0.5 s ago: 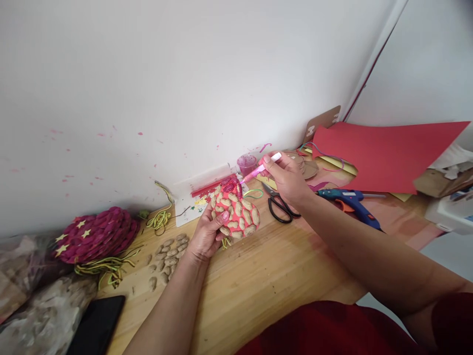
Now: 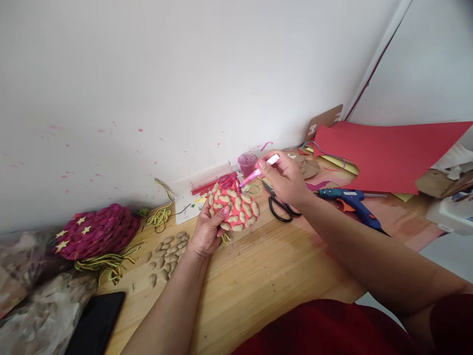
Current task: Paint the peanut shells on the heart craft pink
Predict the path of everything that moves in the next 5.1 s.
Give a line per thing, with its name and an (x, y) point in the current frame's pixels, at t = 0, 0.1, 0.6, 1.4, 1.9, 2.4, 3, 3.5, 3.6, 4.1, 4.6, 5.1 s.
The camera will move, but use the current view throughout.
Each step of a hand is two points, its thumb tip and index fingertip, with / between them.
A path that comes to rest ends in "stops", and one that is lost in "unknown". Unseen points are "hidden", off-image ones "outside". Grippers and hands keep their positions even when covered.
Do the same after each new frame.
right hand: (258, 162)/(259, 166) (260, 162)/(259, 164) (258, 165)/(258, 169) (257, 167)/(257, 170) (253, 171)/(254, 174) (254, 170)/(255, 174) (261, 160)/(261, 164) stops

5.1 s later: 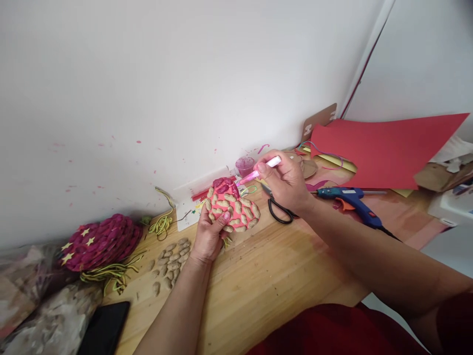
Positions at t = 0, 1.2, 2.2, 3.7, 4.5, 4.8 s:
red craft covered with peanut shells: (233, 206) (230, 207) (230, 207) (223, 203) (223, 203) (227, 205)
pink and white paintbrush: (259, 173) (242, 192) (243, 193) (249, 153) (250, 152) (247, 180)
left hand: (232, 213)/(219, 198) (237, 212)/(222, 200) (235, 210)/(226, 208) (226, 204)/(219, 211) (227, 204)/(219, 211) (232, 208)/(224, 213)
right hand: (257, 165)/(257, 170) (239, 193)/(240, 195) (241, 193)/(240, 193) (246, 154)/(247, 155) (247, 149)/(249, 152) (249, 169)/(252, 174)

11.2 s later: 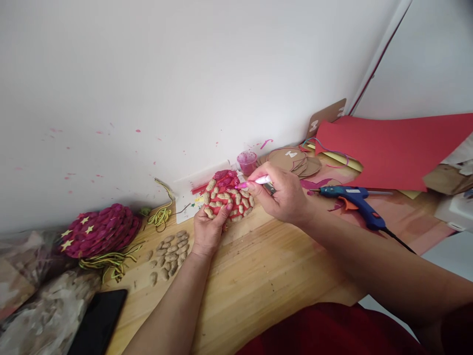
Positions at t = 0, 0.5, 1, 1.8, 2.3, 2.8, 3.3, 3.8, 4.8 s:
pink and white paintbrush: (252, 182) (252, 184) (253, 185) (251, 185) (249, 187) (246, 192) (247, 194) (246, 190) (251, 184)
right hand: (250, 184)/(252, 184) (249, 185)/(251, 186) (249, 184)/(253, 185) (247, 186)/(250, 187) (245, 188)/(249, 189) (244, 195)/(246, 196) (244, 196)/(246, 197) (244, 193)/(246, 194) (247, 182)/(254, 184)

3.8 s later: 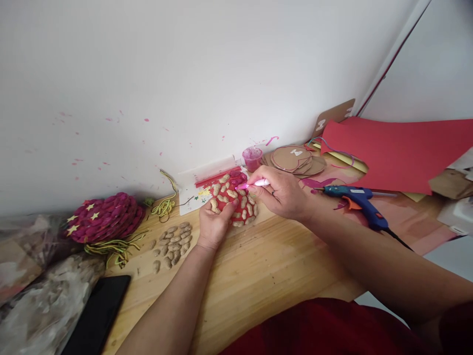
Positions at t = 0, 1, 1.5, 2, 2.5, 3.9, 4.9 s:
pink and white paintbrush: (252, 184) (257, 179) (260, 179) (258, 179) (256, 187) (257, 147) (260, 170)
left hand: (238, 200)/(232, 197) (237, 199)/(231, 194) (237, 199)/(231, 195) (237, 199)/(230, 194) (237, 200)/(231, 194) (230, 193)/(223, 191) (234, 196)/(229, 192)
right hand: (250, 187)/(253, 188) (254, 176)/(260, 179) (256, 175)/(262, 179) (256, 175)/(261, 179) (251, 188)/(256, 189) (255, 149)/(254, 147) (262, 156)/(263, 165)

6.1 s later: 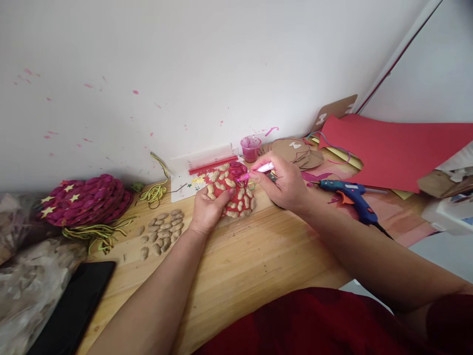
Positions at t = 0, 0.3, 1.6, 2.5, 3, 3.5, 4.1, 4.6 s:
pink and white paintbrush: (256, 172) (258, 173) (250, 182) (252, 180) (253, 182) (252, 179) (254, 182) (253, 183)
right hand: (251, 173)/(253, 171) (253, 172)/(258, 172) (247, 184)/(245, 183) (250, 183)/(249, 183) stops

